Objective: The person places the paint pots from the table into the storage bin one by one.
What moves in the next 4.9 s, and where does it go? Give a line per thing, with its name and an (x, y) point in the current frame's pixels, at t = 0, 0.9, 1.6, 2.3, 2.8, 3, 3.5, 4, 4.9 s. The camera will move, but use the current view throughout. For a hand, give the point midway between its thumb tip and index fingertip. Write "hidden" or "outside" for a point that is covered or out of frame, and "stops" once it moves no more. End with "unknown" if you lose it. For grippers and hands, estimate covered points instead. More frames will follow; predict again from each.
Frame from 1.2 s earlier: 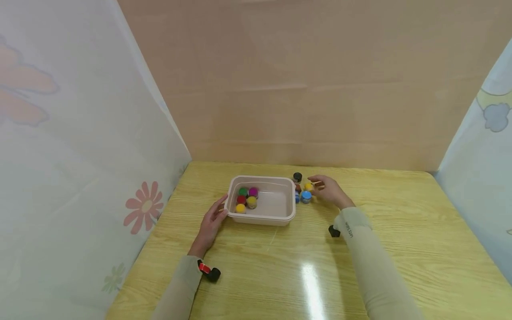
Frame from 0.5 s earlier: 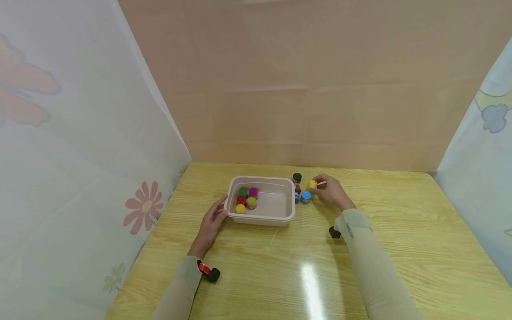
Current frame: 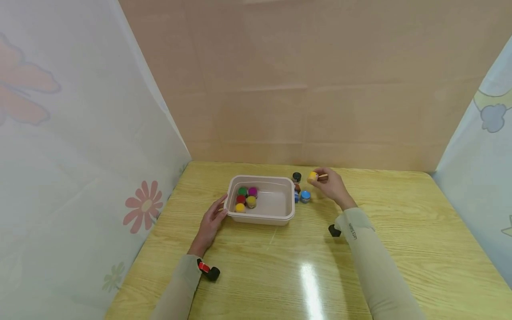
yellow paint pot: (313, 177) (313, 169) (307, 168) (280, 178) (261, 188) (256, 193) (252, 204) (252, 207) (251, 209)
right hand: (317, 177) (317, 166) (311, 166) (284, 176) (265, 189) (259, 192) (254, 205) (252, 209) (253, 211)

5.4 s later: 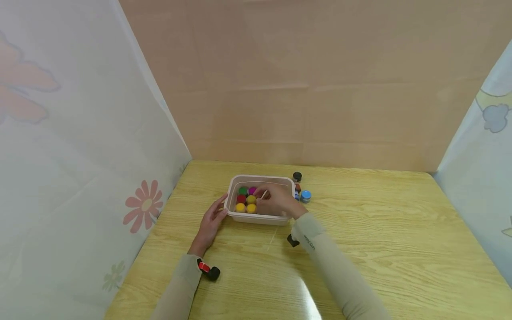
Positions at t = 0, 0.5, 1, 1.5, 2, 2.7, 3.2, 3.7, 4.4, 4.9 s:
light blue paint pot: (306, 196) (306, 196) (306, 196) (306, 196) (308, 193) (310, 172) (316, 167) (313, 169) (307, 169) (300, 170)
right hand: (259, 201) (293, 182) (309, 192) (308, 196) (309, 192) (314, 169) (316, 165) (315, 166) (311, 166) (303, 167)

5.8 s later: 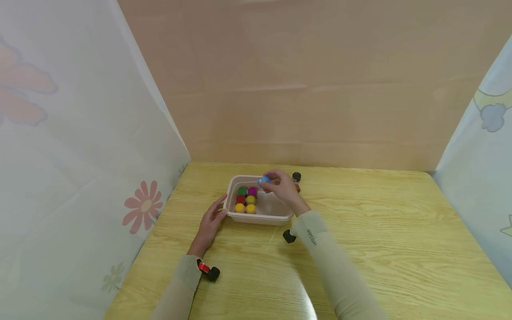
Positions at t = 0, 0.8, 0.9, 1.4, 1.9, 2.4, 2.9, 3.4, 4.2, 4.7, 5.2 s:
light blue paint pot: (263, 182) (264, 189) (263, 190) (263, 192) stops
black paint pot: (297, 177) (297, 177) (297, 177) (297, 177) (297, 177) (297, 177) (297, 177) (297, 177) (298, 175) (303, 168) (304, 164)
right hand: (266, 180) (265, 188) (265, 189) (265, 192) (265, 194) (266, 191) (284, 171) (299, 170) (300, 174) (306, 166) (309, 162)

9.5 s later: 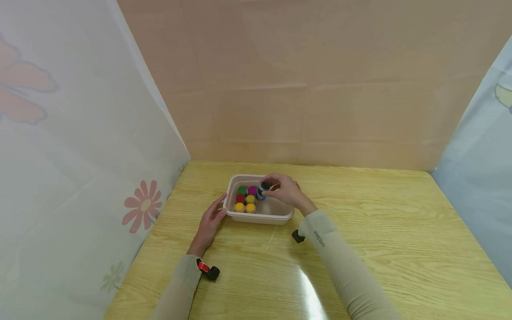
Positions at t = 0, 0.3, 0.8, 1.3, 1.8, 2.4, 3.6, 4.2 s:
black paint pot: (264, 187) (262, 190) (261, 192) (261, 196) (262, 197) (261, 198) stops
right hand: (265, 189) (263, 193) (262, 196) (263, 200) (263, 202) (262, 202) (262, 204) (263, 199)

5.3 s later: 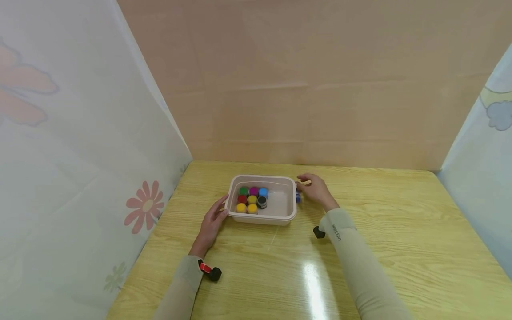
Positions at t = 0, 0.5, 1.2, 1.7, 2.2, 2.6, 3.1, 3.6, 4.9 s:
brown paint pot: (299, 187) (299, 186) (300, 185) (305, 180) (307, 177) (308, 176) (306, 174) (299, 174) (274, 188)
right hand: (302, 180) (300, 184) (304, 184) (310, 179) (311, 175) (312, 174) (310, 172) (303, 173) (277, 189)

